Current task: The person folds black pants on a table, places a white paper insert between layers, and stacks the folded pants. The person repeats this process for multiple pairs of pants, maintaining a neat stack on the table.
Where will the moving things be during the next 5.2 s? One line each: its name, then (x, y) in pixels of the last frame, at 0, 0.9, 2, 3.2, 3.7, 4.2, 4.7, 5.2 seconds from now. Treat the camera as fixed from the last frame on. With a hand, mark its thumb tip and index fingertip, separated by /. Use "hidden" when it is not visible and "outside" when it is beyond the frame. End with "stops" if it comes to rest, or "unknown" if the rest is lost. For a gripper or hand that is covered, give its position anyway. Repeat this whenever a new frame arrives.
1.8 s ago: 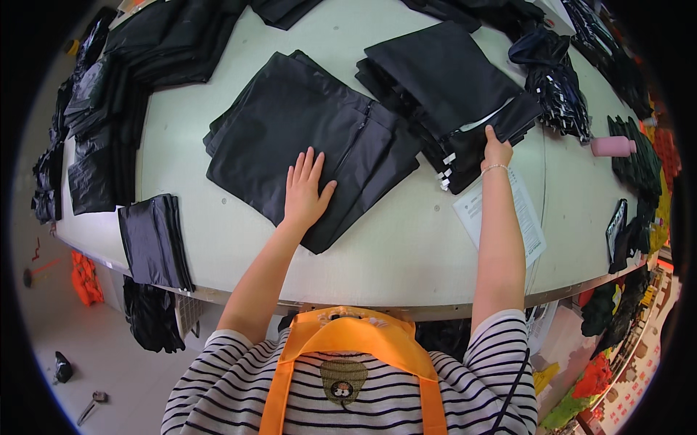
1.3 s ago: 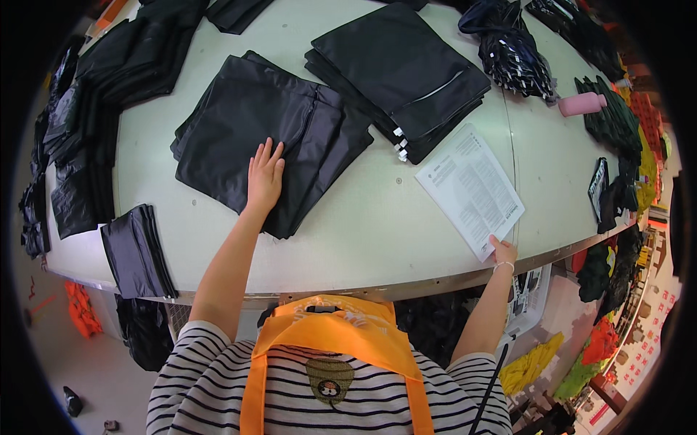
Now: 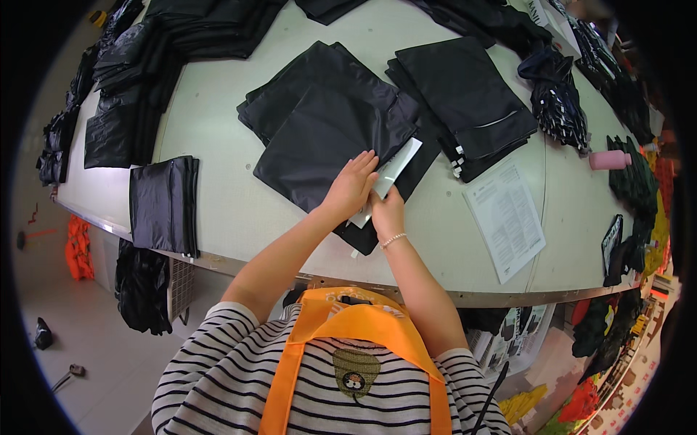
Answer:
black zippered fabric piece: (332, 154) (342, 148) (465, 92) stops
black zippered fabric piece: (294, 87) (294, 87) (294, 87) (339, 131) (333, 133) (337, 147) (335, 142) (337, 140)
white printed paper insert: (392, 174) (404, 166) hidden hidden hidden hidden hidden hidden
white printed paper insert: (506, 222) (506, 222) (506, 222) (516, 232) (459, 232) (388, 199) (375, 180) hidden
left hand: (373, 173)/(374, 157) (380, 186)/(395, 169) (368, 164)/(360, 131) (343, 180)/(342, 166) (345, 171)/(346, 161) (357, 189)/(360, 178) (357, 188)/(365, 172) (370, 189)/(382, 167)
right hand: (371, 188)/(373, 183) (402, 191)/(405, 171) (501, 132)/(501, 134) (533, 271)/(532, 275) (511, 286)/(510, 280) (396, 209)/(398, 209) (376, 189)/(375, 182) (404, 200)/(401, 187)

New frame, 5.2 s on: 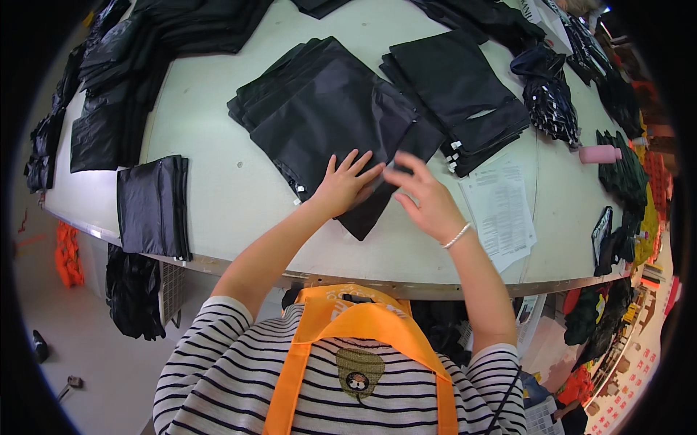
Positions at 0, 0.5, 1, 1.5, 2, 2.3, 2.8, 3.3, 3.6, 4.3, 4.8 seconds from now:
black zippered fabric piece: (332, 136) (389, 115) (451, 78) stops
black zippered fabric piece: hidden (297, 102) (297, 102) (348, 120) (335, 122) (330, 123) (333, 129) (333, 127) (332, 131) (361, 138) (409, 111)
white printed paper insert: (501, 215) (501, 215) (501, 215) (492, 223) (452, 229) (426, 221) (381, 177) (376, 172) (388, 171) hidden hidden
left hand: (366, 186)/(378, 163) (351, 162)/(348, 135) (363, 167)/(361, 136) (348, 146)/(356, 136) (352, 154)/(361, 139) (357, 163)/(365, 147) (363, 168)/(367, 151) (365, 179)/(370, 148) (370, 183)/(382, 157) (364, 180)/(358, 146) (331, 163)/(314, 130)
right hand: (403, 196)/(400, 184) (436, 166)/(436, 174) (504, 154)/(520, 158) (504, 264)/(502, 270) (496, 279)/(492, 275) (470, 259)/(463, 256) (376, 176)/(375, 174) (389, 181)/(384, 175) (400, 201)/(399, 192) (424, 164)/(423, 171) (456, 152)/(455, 162)

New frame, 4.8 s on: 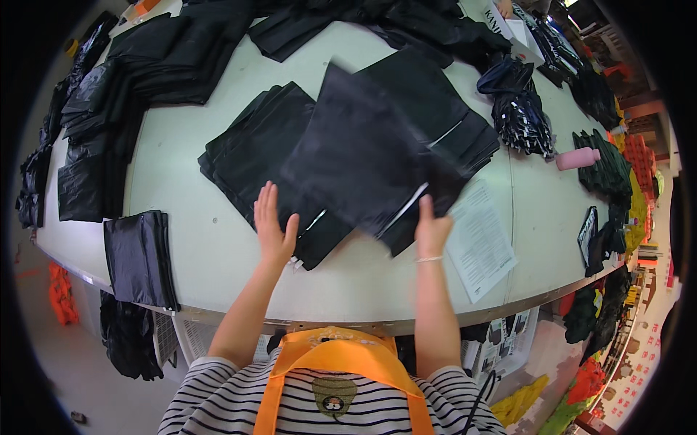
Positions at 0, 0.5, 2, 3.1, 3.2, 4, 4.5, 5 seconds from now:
black zippered fabric piece: (370, 158) (417, 117) stops
black zippered fabric piece: (261, 154) (261, 154) (261, 154) (261, 154) (261, 154) (261, 154) (290, 180) (294, 190)
white printed paper insert: (479, 241) (479, 241) (479, 241) (479, 241) (479, 241) (490, 254) (381, 283) (343, 234)
black pen: hidden hidden hidden (505, 181) (504, 184) (499, 198) stops
left hand: (300, 216)/(280, 185) (334, 220)/(319, 188) (322, 226)/(297, 200) (317, 240)/(305, 208) (316, 244)/(304, 211) (323, 231)/(320, 206) (316, 218)/(318, 203) (323, 226)/(323, 208)
right hand: (424, 191)/(425, 200) (465, 149)/(468, 162) (549, 67)/(542, 69) (502, 187)/(504, 179) (499, 192)/(501, 184) (506, 291)/(501, 301) (434, 310)/(427, 304) (341, 236)/(340, 234)

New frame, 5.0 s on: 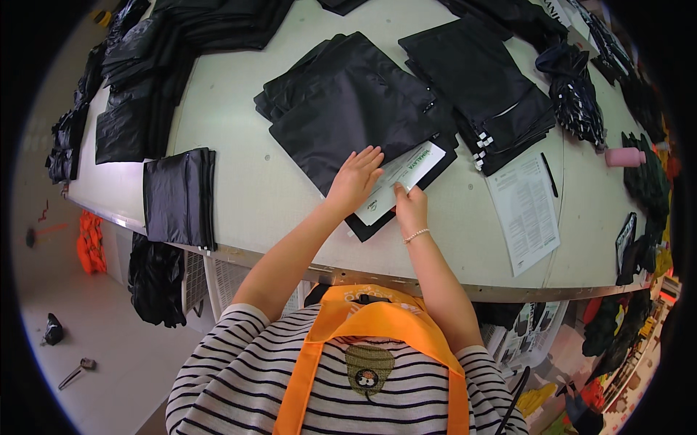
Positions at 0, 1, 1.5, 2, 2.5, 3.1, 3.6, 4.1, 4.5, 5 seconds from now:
black zippered fabric piece: (354, 130) (349, 131) (353, 127) (355, 125) (354, 136) (352, 135) (377, 145) (483, 79) (473, 81) (473, 81)
white printed paper insert: (399, 182) (406, 179) (476, 211) (527, 237) (527, 237) (527, 237) (527, 237) (527, 237) (525, 242) (485, 236)
left hand: (379, 171)/(380, 154) (382, 165)/(383, 154) (375, 158)/(375, 148) (380, 159)/(380, 148) (387, 170)/(387, 155) (390, 180)/(387, 152) (387, 175)/(387, 153) (386, 155)/(385, 125) (371, 161)/(374, 140) (364, 152)/(364, 146)
right hand: (395, 185)/(393, 184) (411, 182)/(436, 165) (519, 249)/(521, 242) (485, 230)/(498, 222) (418, 165)/(420, 173) (417, 201)/(416, 200) (414, 190)/(417, 188) (517, 122)/(523, 127) (520, 274)/(529, 284) (515, 281)/(512, 273)

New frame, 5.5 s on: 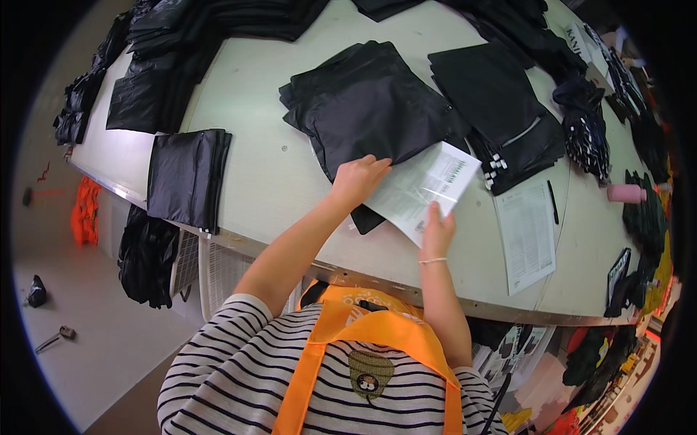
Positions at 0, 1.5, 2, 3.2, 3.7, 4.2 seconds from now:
black zippered fabric piece: (374, 125) (382, 145) (382, 143) (496, 96) (509, 105) (509, 105)
black zippered fabric piece: hidden hidden hidden (381, 130) (381, 130) (398, 187)
white printed paper insert: (423, 190) (432, 172) (432, 172) hidden hidden hidden
left hand: (385, 168)/(385, 160) (402, 189)/(414, 171) (399, 192)/(419, 181) (337, 130)/(319, 105) (392, 176)/(394, 153) (407, 229)/(414, 212)
right hand: (441, 206)/(440, 203) (431, 197)/(446, 190) (460, 182)/(463, 192) (525, 148)/(524, 154) (548, 235)/(557, 238) (419, 242)/(421, 236)

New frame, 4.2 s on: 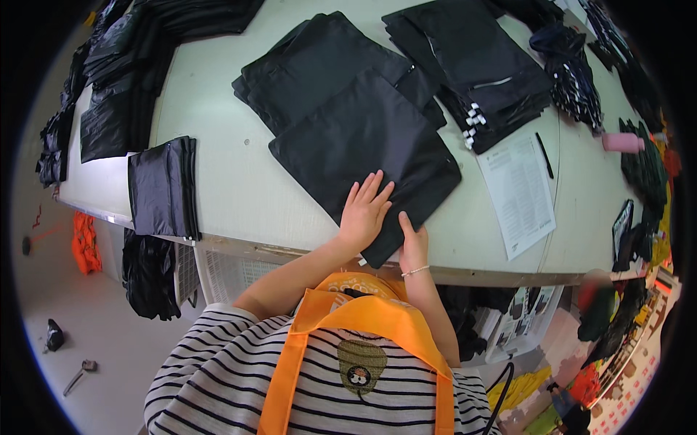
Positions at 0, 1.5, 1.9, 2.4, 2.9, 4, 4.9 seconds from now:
black zippered fabric piece: (368, 161) (418, 374) (395, 339) (362, 101) (336, 102) (338, 97) (332, 102)
white printed paper insert: (518, 196) (518, 196) (518, 196) (518, 196) (512, 193) (435, 196) (382, 132)
left hand: (386, 204)/(390, 184) (383, 335)/(395, 330) (317, 328)/(329, 303) (298, 111)/(276, 81) (356, 140)/(351, 122) (354, 130)/(354, 122) (366, 147)/(375, 122)
right hand: (403, 216)/(406, 208) (466, 389)/(452, 383) (467, 347)/(472, 328) (403, 156)/(413, 145) (524, 241)/(532, 248) (496, 233)/(489, 227) (393, 147)/(384, 131)

